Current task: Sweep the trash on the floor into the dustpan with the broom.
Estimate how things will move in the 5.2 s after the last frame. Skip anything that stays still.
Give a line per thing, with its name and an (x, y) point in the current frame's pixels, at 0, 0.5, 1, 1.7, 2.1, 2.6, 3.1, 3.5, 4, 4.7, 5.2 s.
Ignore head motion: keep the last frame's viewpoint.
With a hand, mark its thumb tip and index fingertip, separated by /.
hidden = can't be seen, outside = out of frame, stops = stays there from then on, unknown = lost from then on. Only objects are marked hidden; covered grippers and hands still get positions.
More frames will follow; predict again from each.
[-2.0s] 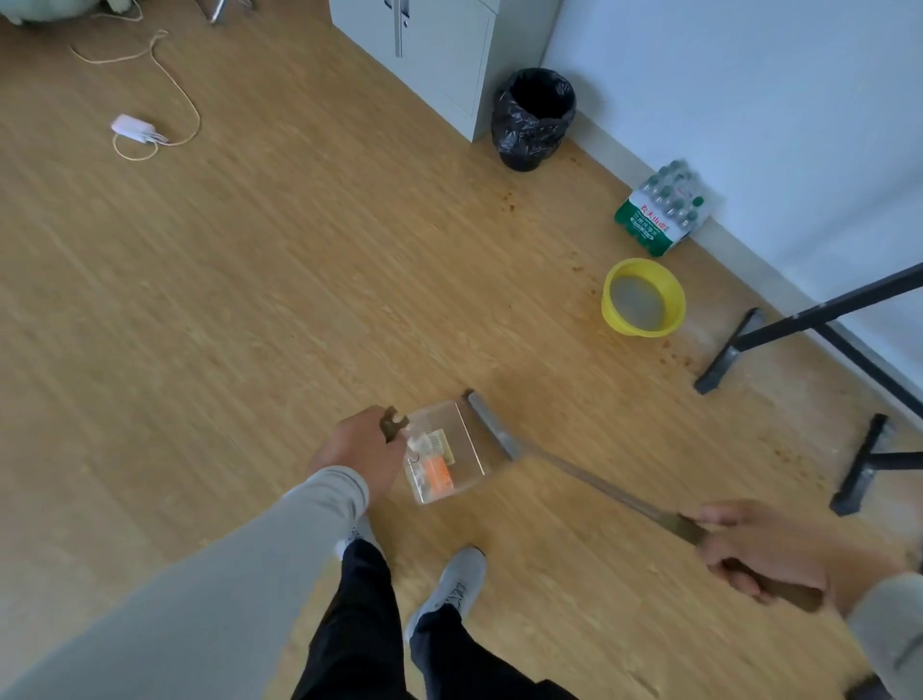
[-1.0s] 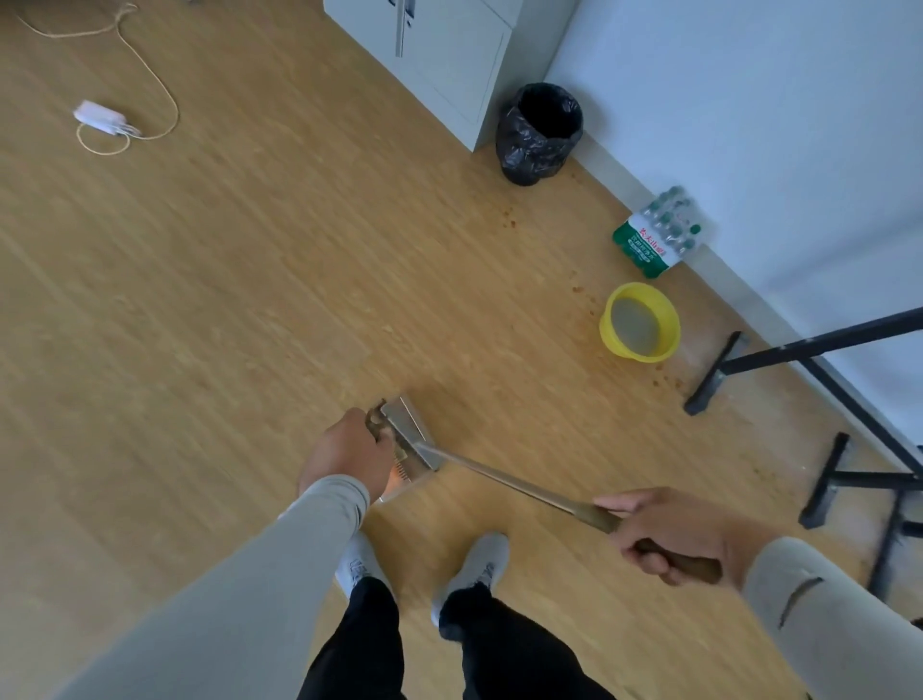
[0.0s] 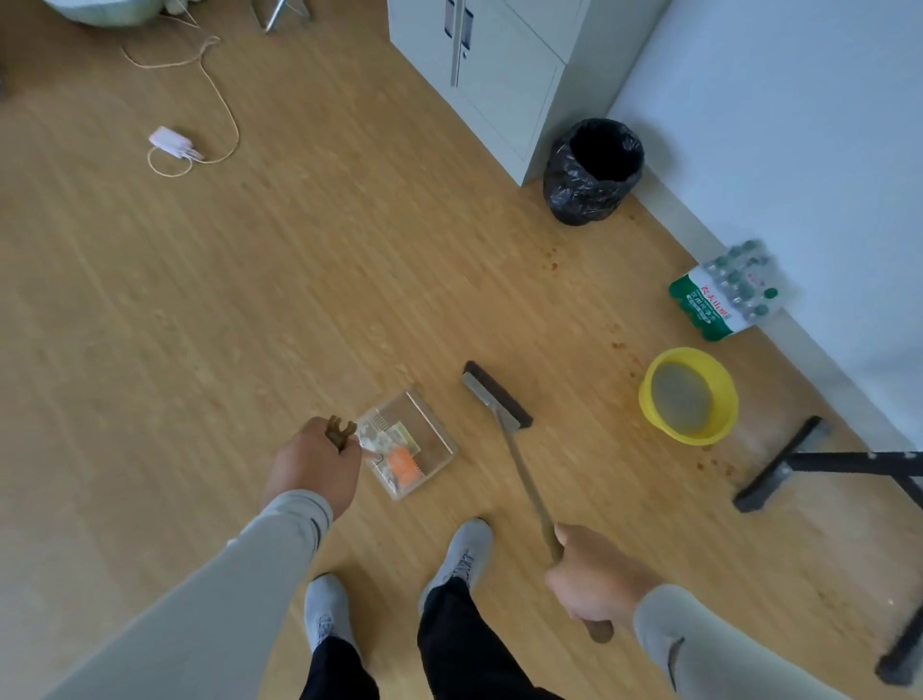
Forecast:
long-handled broom: (522, 469) (575, 406) (497, 432) (461, 347) (365, 298) (272, 400) (263, 267) (260, 366) (251, 330) (210, 369) (131, 333)
clear long-handled dustpan: (404, 443) (403, 434) (390, 435) (291, 431) (189, 435) (156, 454) (154, 439) (156, 433) (125, 458) (76, 489) (18, 513)
orange and white trash scraps: (399, 460) (399, 454) (386, 454) (291, 452) (196, 454) (165, 469) (158, 462) (162, 456) (130, 480) (96, 500) (36, 528)
left hand: (349, 432)/(340, 438) (346, 436)/(340, 450) (342, 437)/(337, 446) (198, 433)/(196, 424) (103, 468)/(101, 479) (67, 482)/(65, 493) (72, 488)/(69, 497) (62, 480)/(60, 490) (49, 499)/(56, 506) outside outside
right hand: (567, 583)/(550, 542) (667, 486)/(639, 451) (559, 525)/(542, 478) (517, 411)/(511, 400) (421, 327)/(415, 330) (356, 398)/(344, 384) (318, 285)/(316, 273) (346, 398)/(329, 384) (355, 333)/(343, 307) (278, 396)/(274, 384) (226, 301)/(219, 289)

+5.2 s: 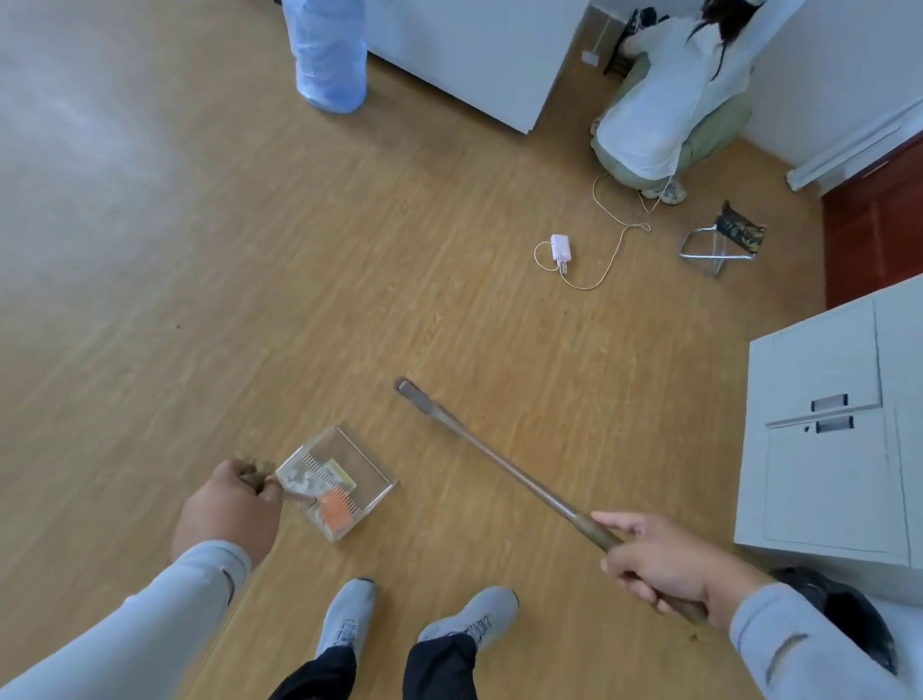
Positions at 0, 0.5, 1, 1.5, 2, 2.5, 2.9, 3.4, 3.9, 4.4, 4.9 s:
long-handled broom: (512, 469) (547, 373) (424, 498) (416, 472) (366, 397) (410, 282) (331, 327) (319, 343) (448, 482) outside outside
clear long-handled dustpan: (335, 481) (359, 458) (324, 471) (198, 547) (108, 474) (232, 362) (244, 343) (204, 364) (262, 371) (519, 583) outside
orange and white trash scraps: (330, 504) (362, 472) (313, 491) (141, 608) (39, 526) (216, 366) (235, 341) (183, 369) (219, 394) (498, 636) outside
left hand: (269, 476)/(258, 474) (273, 472)/(265, 476) (265, 468)/(251, 464) (122, 527)/(131, 515) (15, 496)/(21, 493) (147, 379)/(136, 380) (126, 361)/(113, 367) (146, 372)/(140, 365) (198, 346)/(208, 338) (476, 486)/(464, 479) outside
right hand: (611, 574)/(592, 520) (565, 418)/(560, 422) (529, 594)/(494, 542) (536, 601)/(510, 571) (438, 472)/(432, 436) (450, 324)/(446, 319) (377, 389)/(373, 382) (398, 415)/(385, 382) (444, 643)/(468, 570) outside outside

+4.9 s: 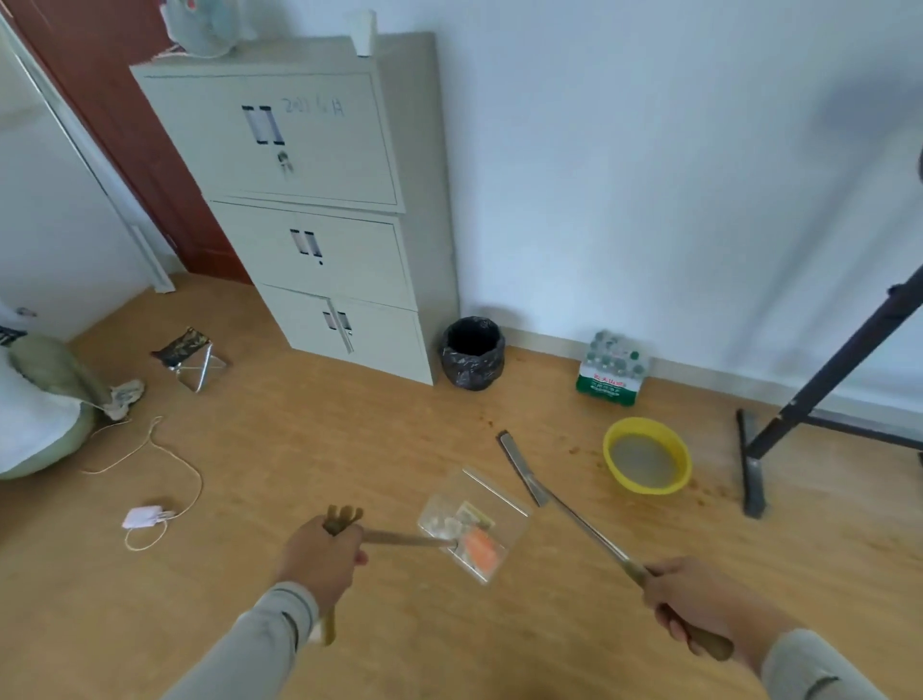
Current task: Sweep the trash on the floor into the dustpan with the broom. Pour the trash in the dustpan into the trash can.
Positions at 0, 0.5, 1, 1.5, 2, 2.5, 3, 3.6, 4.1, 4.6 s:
long-handled broom: (584, 525) (579, 448) (522, 343) (558, 261) (530, 228) (476, 212) stops
clear long-handled dustpan: (469, 525) (477, 419) (425, 320) (471, 265) (469, 244) (436, 245) (427, 246) stops
orange and white trash scraps: (477, 546) (481, 435) (430, 333) (484, 272) (481, 243) (422, 255) (478, 354) stops
left hand: (358, 523)/(360, 539) (386, 402)/(386, 427) (348, 322)/(347, 337) (380, 279)/(384, 286) (380, 278)/(383, 281) (376, 301)/(378, 302) (385, 306)/(382, 304) (391, 311)/(391, 310) (395, 319)/(393, 315) (392, 312)/(392, 309)
right hand: (658, 616)/(643, 613) (626, 522)/(616, 520) (557, 395)/(551, 389) (601, 293)/(588, 282) (575, 246)/(562, 241) (517, 222)/(508, 219) (511, 208)/(506, 203) stops

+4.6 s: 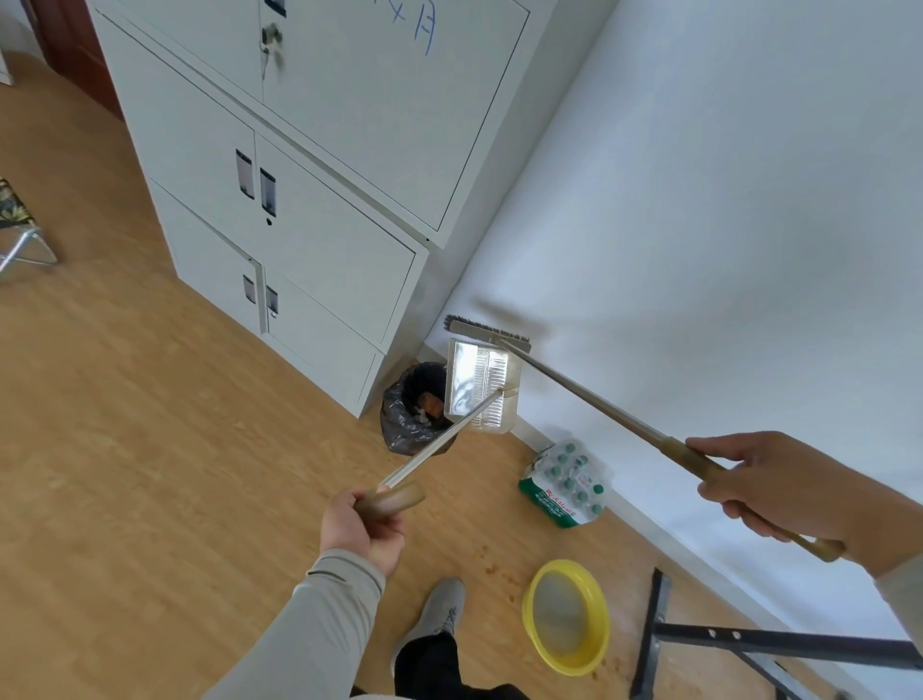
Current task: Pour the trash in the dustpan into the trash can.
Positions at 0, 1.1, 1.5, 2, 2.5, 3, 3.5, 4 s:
long-handled broom: (594, 400) (710, 459) (697, 447) (645, 361) (634, 348) (626, 346) (625, 350) (633, 344)
clear long-handled dustpan: (482, 387) (574, 450) (604, 483) (610, 421) (570, 381) (565, 378) (560, 378) (571, 375)
left hand: (375, 489)/(377, 486) (542, 392)/(535, 409) (601, 421)/(589, 432) (605, 392)/(600, 400) (600, 385)/(595, 385) (591, 389)/(587, 392) (590, 386)/(587, 382) (609, 373)/(595, 364)
right hand: (711, 489)/(685, 443) (799, 563)/(778, 528) (764, 496)/(739, 477) (661, 356)/(653, 349) (633, 326)/(642, 339) (622, 346)/(628, 349) (621, 352)/(617, 351) (633, 348)/(626, 346)

